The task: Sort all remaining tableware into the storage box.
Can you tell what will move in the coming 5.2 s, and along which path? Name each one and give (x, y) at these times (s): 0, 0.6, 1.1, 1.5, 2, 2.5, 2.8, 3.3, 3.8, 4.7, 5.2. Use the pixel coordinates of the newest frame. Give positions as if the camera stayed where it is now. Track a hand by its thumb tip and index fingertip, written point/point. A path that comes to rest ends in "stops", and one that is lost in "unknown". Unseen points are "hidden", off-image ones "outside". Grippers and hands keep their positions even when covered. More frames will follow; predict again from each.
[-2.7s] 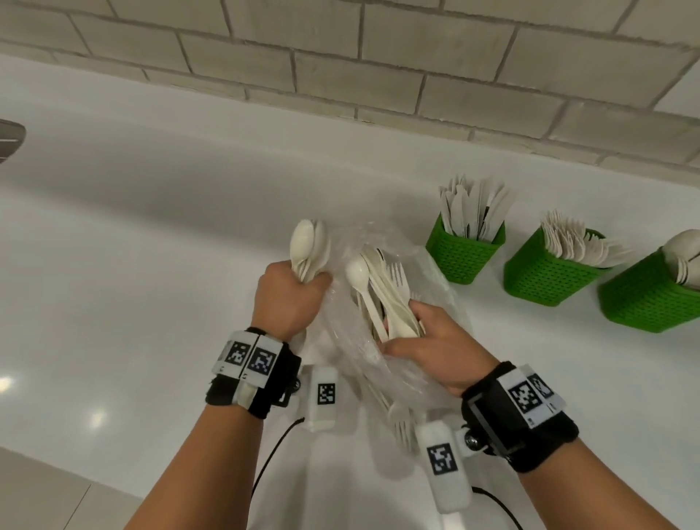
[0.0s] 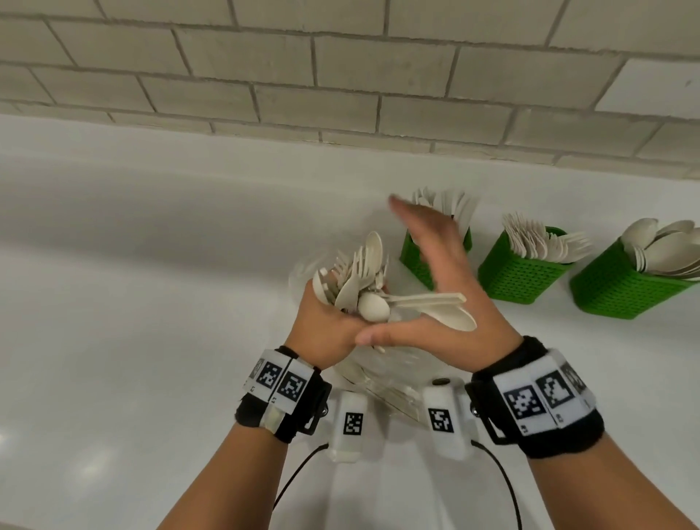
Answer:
large bunch of white plastic cutlery: (350, 286) (337, 289) (358, 296) (307, 257) (239, 374) (274, 382) (443, 351) (548, 330) (527, 320) (500, 324) (518, 330)
white plastic spoon: (409, 303) (384, 403) (369, 499) (369, 499) (369, 499) (388, 379) hidden hidden hidden hidden hidden
white plastic spoon: (435, 311) (395, 354) (412, 437) (412, 437) (356, 461) (415, 402) (496, 353) hidden hidden hidden hidden
left hand: (391, 318)/(382, 282) (372, 312)/(366, 288) (389, 313)/(386, 288) (341, 244)/(333, 249) (281, 370)/(278, 372) (323, 378)/(316, 373) (522, 398)/(505, 362) (593, 369)/(584, 329) (568, 335)/(563, 322) (533, 331)/(531, 326) (555, 330)/(557, 332)
right hand: (360, 343)/(378, 209) (370, 313)/(362, 326) (389, 323)/(381, 321) (418, 416)/(397, 414) (370, 447)/(385, 457) (408, 407)/(407, 420) (473, 426)/(465, 366) (554, 375)/(553, 353) (568, 356)/(567, 349) (587, 309)/(565, 330) (587, 289)/(579, 289)

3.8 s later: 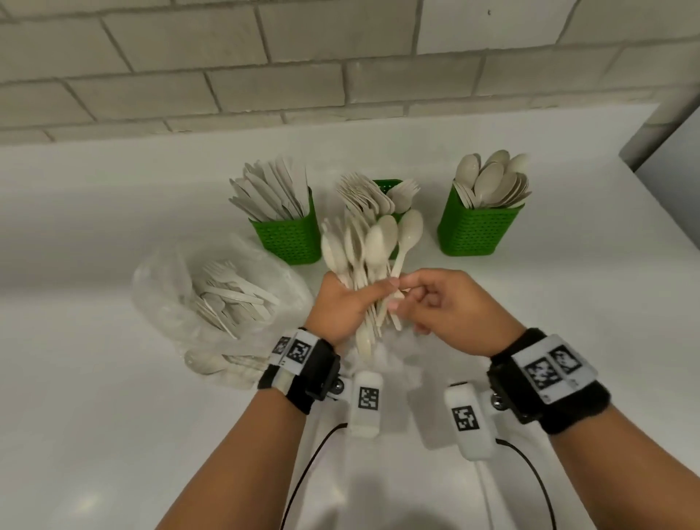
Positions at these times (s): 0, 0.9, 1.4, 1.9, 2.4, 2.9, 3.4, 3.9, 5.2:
large bunch of white plastic cutlery: (361, 275) (335, 284) (341, 287) (321, 281) (319, 282) (325, 281) (312, 295) (287, 295) (306, 293)
few white plastic spoons: (401, 260) (392, 254) (400, 251) (445, 253) (497, 152) hidden hidden hidden hidden
white plastic fork: hidden hidden hidden hidden hidden (349, 250) (360, 240) (390, 157) hidden
left hand: (397, 282)/(395, 270) (365, 285)/(365, 280) (372, 280)/(378, 281) (353, 276)/(353, 273) (352, 280)/(357, 262) (361, 291)/(377, 267) (354, 311)/(376, 280) (316, 297)/(337, 270) (341, 292)/(346, 286)
right hand: (389, 302)/(390, 295) (399, 253)/(388, 278) (401, 234)/(393, 236) (447, 200)/(423, 215) (479, 130)/(486, 106) (368, 199)/(365, 204) (392, 189)/(393, 169) (407, 136)/(401, 108) (336, 299)/(337, 286)

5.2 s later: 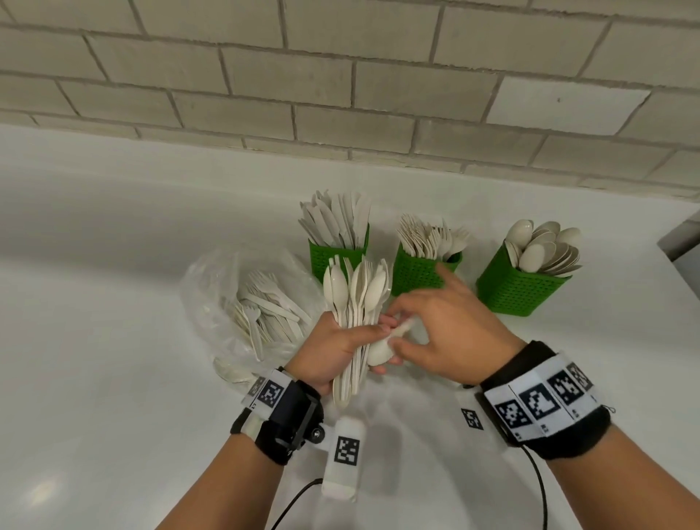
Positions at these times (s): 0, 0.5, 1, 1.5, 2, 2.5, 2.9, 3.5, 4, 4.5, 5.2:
large bunch of white plastic cutlery: (354, 321) (366, 314) (340, 320) (364, 293) (355, 288) (363, 296) (341, 276) (371, 280) (340, 299) (356, 290) (346, 278)
stack of white plastic spoons: (392, 341) (402, 288) (475, 272) (402, 279) (394, 278) (404, 271) (408, 316) (429, 259) (514, 225) (426, 272) (391, 294)
left hand: (389, 327)/(393, 322) (396, 321)/(397, 325) (373, 304)/(369, 304) (410, 292)/(400, 293) (395, 283)/(391, 292) (409, 297)/(403, 290) (380, 275)/(383, 274) (394, 291)/(395, 277) (389, 303)/(372, 293) (391, 287)/(392, 285) (390, 271)/(382, 273)
right hand: (387, 334)/(386, 321) (382, 289)/(385, 298) (440, 256)/(451, 261) (401, 295)/(377, 292) (391, 292)/(375, 304) (405, 277)/(385, 292) (397, 300)/(369, 314) (387, 266)/(403, 282) (476, 220)/(477, 249) (414, 270)/(398, 264) (388, 323)/(378, 324)

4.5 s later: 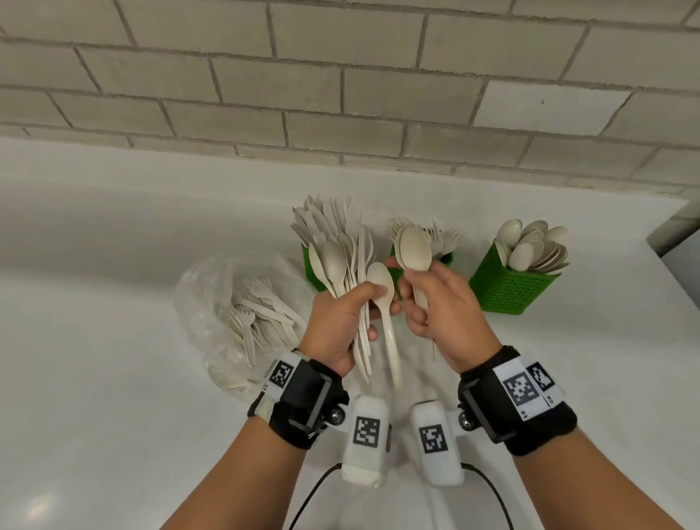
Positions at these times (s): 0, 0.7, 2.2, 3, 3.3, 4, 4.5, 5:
large bunch of white plastic cutlery: (349, 293) (339, 281) (353, 314) (366, 312) (370, 317) (449, 331) (456, 319) (445, 299)
stack of white plastic spoons: (417, 273) (383, 296) (538, 237) (508, 244) (507, 248) hidden hidden hidden
white plastic spoon: hidden hidden hidden (513, 309) (521, 376) (564, 298) (605, 222) hidden
left hand: (384, 289)/(385, 287) (381, 273)/(374, 276) (378, 303)/(390, 293) (398, 310)/(407, 297) (399, 312)/(409, 298) (485, 332)/(484, 341) (487, 321)/(484, 340) (460, 311)/(445, 329)
right hand: (404, 271)/(389, 266) (381, 324)/(371, 326) (512, 199)/(520, 221) (527, 227)/(507, 220) (518, 240)/(503, 226) (511, 365)/(518, 333) (596, 222)/(593, 185) (506, 284)/(497, 251)

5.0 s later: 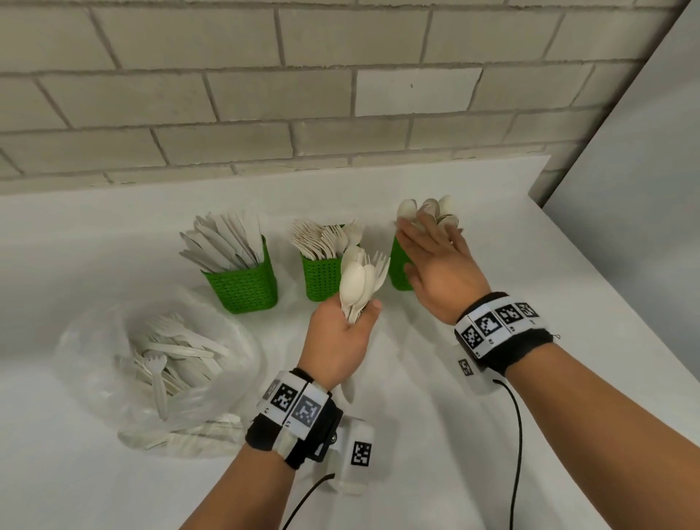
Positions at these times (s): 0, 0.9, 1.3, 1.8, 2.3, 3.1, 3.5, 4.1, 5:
large bunch of white plastic cutlery: (358, 293) (306, 329) (297, 336) (300, 329) (301, 324) (290, 325) (298, 327) (261, 311) (297, 314)
stack of white plastic spoons: hidden (343, 320) (352, 316) (340, 316) (326, 305) (345, 295) (336, 312) (353, 298) (333, 280)
left hand: (374, 301)/(363, 321) (327, 307)/(332, 322) (325, 317)/(335, 301) (332, 326)/(331, 314) (325, 315)/(332, 310) (314, 318)/(318, 309) (325, 320)/(333, 311) (283, 293)/(289, 284) (312, 305)/(323, 314)
right hand: (410, 265)/(398, 235) (350, 287)/(350, 280) (350, 284)/(350, 280) (339, 291)/(355, 252) (319, 303)/(325, 283) (321, 283)/(350, 303) (323, 285)/(332, 304) (315, 338)/(338, 330) (293, 285)/(298, 305)

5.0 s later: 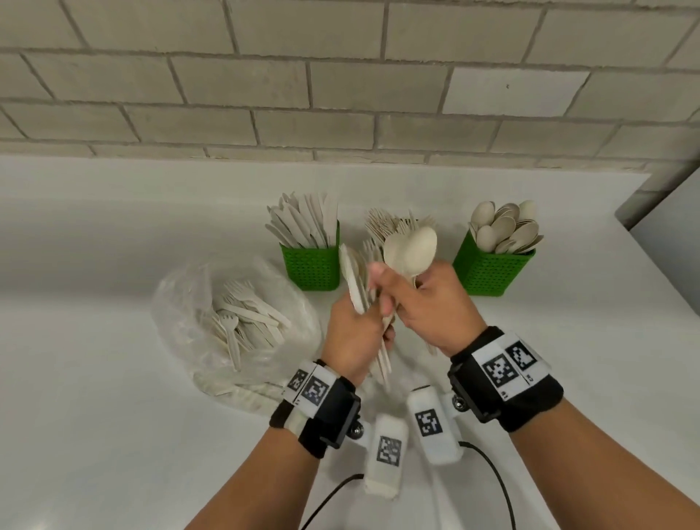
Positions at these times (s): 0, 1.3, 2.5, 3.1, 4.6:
large bunch of white plastic cutlery: (364, 297) (363, 281) (346, 282) (356, 293) (443, 261)
stack of white plastic spoons: (412, 268) (499, 185) (397, 283) (396, 310) (509, 226)
left hand: (379, 291)/(390, 302) (375, 298)/(371, 309) (377, 279)/(375, 295) (372, 288)/(393, 286) (477, 298)/(480, 280)
right hand: (374, 267)/(374, 287) (470, 170)/(468, 189) (384, 287)/(385, 294) (399, 294)/(393, 330) (447, 307)/(458, 260)

